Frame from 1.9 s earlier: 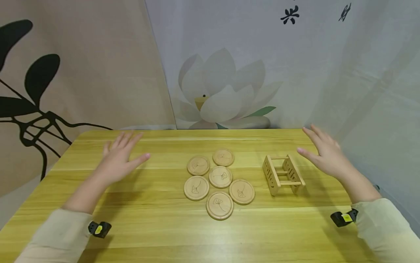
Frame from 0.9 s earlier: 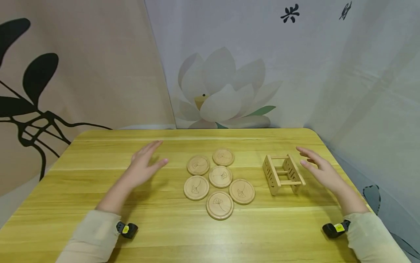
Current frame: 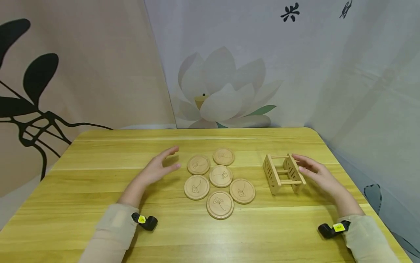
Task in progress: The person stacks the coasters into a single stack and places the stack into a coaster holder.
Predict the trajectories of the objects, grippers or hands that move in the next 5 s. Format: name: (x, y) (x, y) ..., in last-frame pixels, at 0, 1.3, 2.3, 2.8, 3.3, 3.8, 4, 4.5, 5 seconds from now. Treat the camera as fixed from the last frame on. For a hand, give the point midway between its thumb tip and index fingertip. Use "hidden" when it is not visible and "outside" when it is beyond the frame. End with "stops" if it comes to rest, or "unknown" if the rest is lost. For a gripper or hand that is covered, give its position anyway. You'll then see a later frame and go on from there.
left hand: (176, 155) (189, 161) (193, 165) (193, 164) (192, 162) (191, 160) (190, 160) (191, 162) (196, 170)

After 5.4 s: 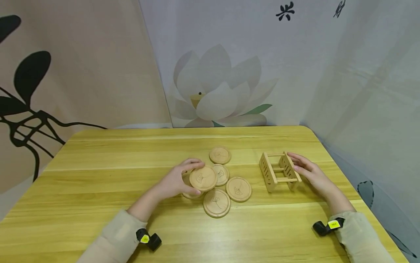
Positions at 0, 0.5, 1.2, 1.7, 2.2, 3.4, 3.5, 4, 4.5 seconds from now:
round wooden coaster: (203, 178) (209, 188) (215, 198) (216, 200) stops
left hand: (199, 179) (205, 189) (210, 198) (211, 201) (212, 202) (210, 199) (208, 196) (197, 186) (191, 184)

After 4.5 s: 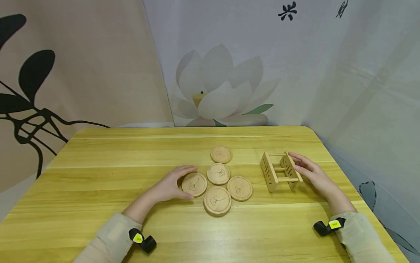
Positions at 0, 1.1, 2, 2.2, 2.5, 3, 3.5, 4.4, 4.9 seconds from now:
round wooden coaster: (194, 184) (193, 185) (193, 181) (193, 181) (195, 180) (201, 181) (208, 187) (217, 196) (218, 197)
left hand: (192, 182) (193, 185) (192, 182) (192, 181) (194, 180) (199, 182) (207, 187) (216, 197) (216, 199)

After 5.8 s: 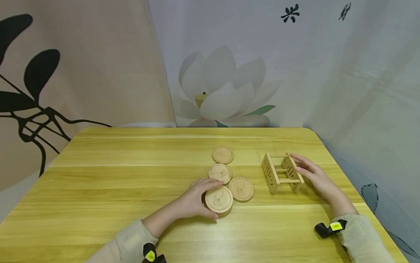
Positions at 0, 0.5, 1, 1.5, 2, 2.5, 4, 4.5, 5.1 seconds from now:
round wooden coaster: (220, 174) (220, 174) (220, 174) (220, 174) (220, 174) (220, 174) (217, 171) (215, 167) (216, 166)
left hand: (217, 199) (215, 187) (211, 170) (211, 165) (213, 170) (215, 172) (212, 171) (210, 167) (210, 167)

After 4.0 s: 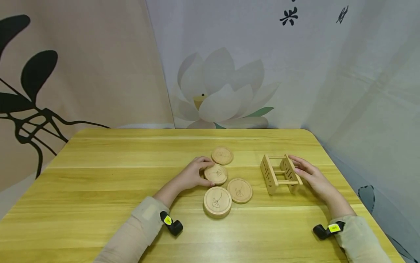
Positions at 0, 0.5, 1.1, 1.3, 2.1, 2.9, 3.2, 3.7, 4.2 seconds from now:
round wooden coaster: (216, 173) (214, 169) (214, 168) (215, 172) (215, 190) (217, 197) stops
left hand: (211, 173) (209, 169) (209, 168) (209, 173) (210, 190) (212, 196) stops

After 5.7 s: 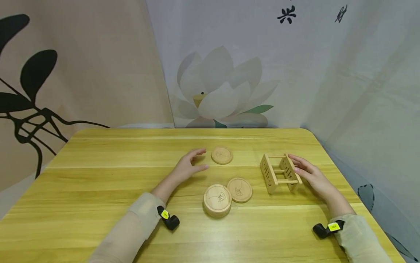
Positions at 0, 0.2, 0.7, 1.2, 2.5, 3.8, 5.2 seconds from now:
round wooden coaster: (222, 155) (222, 155) (222, 155) (221, 155) (219, 155) (215, 158) (217, 185)
left hand: (203, 157) (206, 155) (212, 153) (216, 153) (214, 154) (209, 158) (210, 186)

